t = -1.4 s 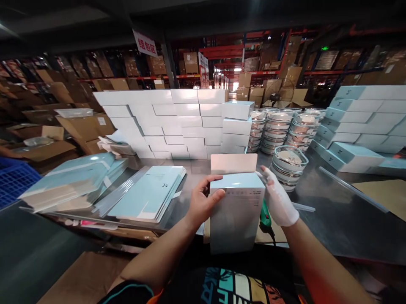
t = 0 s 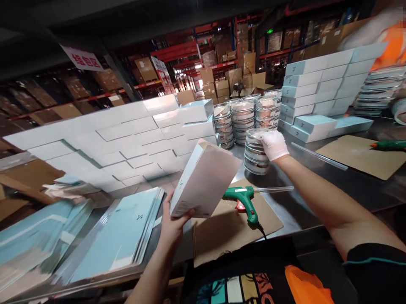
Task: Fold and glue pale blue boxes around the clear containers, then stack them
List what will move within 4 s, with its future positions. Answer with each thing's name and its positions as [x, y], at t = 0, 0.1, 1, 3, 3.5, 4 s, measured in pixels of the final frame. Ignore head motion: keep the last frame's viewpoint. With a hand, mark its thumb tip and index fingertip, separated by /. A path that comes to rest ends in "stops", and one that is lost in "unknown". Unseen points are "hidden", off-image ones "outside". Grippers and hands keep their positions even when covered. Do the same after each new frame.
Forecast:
pale blue folding box: [203, 180] [205, 180] [214, 181] [193, 219] [204, 220] [200, 217]
clear round container: [258, 138] [257, 136] [245, 136] hidden hidden hidden
green hot glue gun: [244, 198] [244, 198] [244, 198] [243, 176] [219, 208] hidden
left hand: [193, 208]/[175, 191] [194, 208]/[178, 192] [200, 214]/[191, 196] [178, 216]/[178, 204] [201, 217]/[194, 204] [183, 210]/[184, 200]
right hand: [262, 138]/[260, 142] [260, 137]/[259, 142] [258, 130]/[260, 134] [243, 197]/[250, 185] [216, 211]/[228, 214] unknown

